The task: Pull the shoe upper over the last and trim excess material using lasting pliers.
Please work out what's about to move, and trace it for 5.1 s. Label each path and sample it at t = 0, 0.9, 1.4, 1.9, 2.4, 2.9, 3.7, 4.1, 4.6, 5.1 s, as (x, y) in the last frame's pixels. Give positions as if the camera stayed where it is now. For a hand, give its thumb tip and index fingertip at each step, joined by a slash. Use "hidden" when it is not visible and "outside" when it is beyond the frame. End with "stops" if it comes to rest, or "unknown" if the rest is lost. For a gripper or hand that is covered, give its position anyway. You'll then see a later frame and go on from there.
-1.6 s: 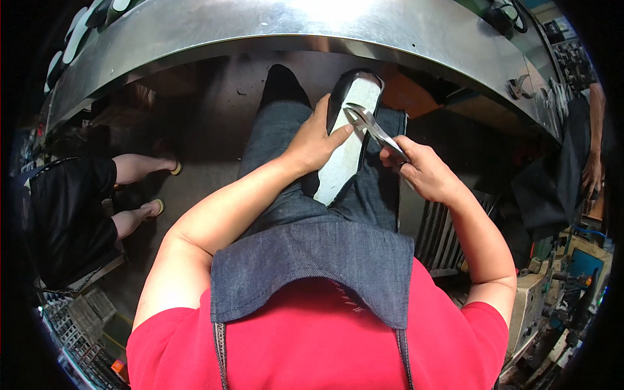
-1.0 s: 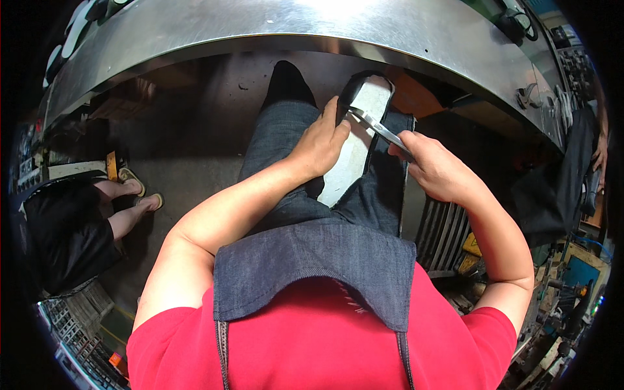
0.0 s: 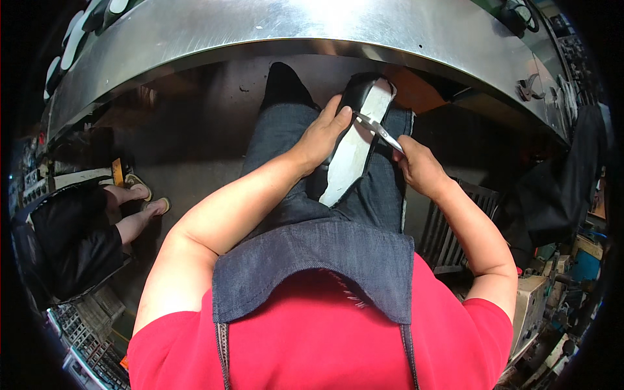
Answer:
metal lasting pliers: (383, 134) (386, 114) (372, 169) (374, 177) (370, 176) (364, 169) (375, 167) (389, 165) (372, 130) (365, 143)
left hand: (348, 108)/(352, 102) (362, 128)/(346, 97) (346, 178)/(334, 117) (340, 169)/(333, 121) (332, 155)/(315, 117) (331, 153)/(319, 119) (346, 171)/(332, 118) (344, 136)/(331, 114) (347, 143)/(331, 110) (350, 158)/(332, 114)
right hand: (402, 158)/(400, 153) (392, 147)/(389, 145) (402, 201)/(386, 190) (397, 192)/(395, 189) (389, 205)/(377, 198) (381, 199)/(372, 193) (394, 186)/(392, 182) (406, 197)/(398, 192) (390, 160)/(382, 155) (386, 169)/(383, 166)

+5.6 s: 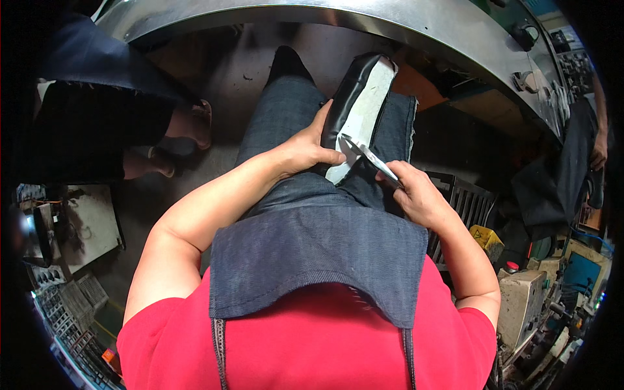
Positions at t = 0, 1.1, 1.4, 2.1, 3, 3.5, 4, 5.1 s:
black shoe on last with white insole: (359, 115) (361, 116) (359, 115) (359, 118) (354, 117) (381, 135) (375, 116) (361, 124)
metal lasting pliers: (376, 161) (376, 134) (377, 129) (371, 146) (410, 134) (469, 56) (440, 39) (375, 145)
left hand: (344, 161)/(332, 101) (355, 138)/(335, 99) (347, 164)/(338, 99) (341, 165)/(340, 100) (345, 115)/(357, 116) (363, 130)/(367, 105) (365, 127)/(366, 86) (351, 150)/(340, 102)
right hand: (401, 193)/(383, 175) (387, 168)/(383, 161) (386, 163)/(383, 157) (385, 172)/(386, 168) (361, 169)/(389, 161) (439, 95)/(455, 89) (421, 64)/(428, 58) (405, 171)/(397, 163)

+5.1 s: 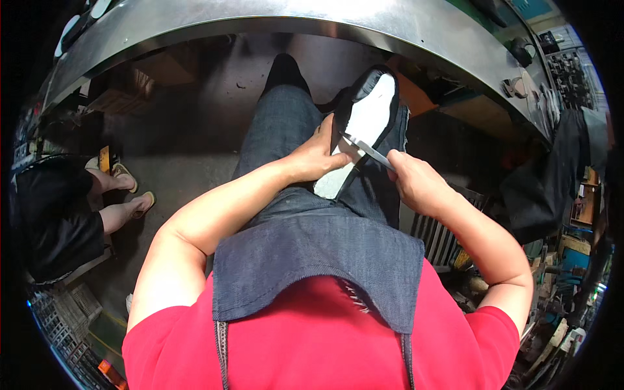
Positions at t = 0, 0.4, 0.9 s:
metal lasting pliers: (373, 153) (382, 164) (388, 164)
left hand: (350, 159)/(338, 110) (358, 166)/(338, 111) (358, 142)/(346, 110)
right hand: (402, 178)/(395, 171) (401, 181)/(399, 176) (414, 192)/(404, 186)

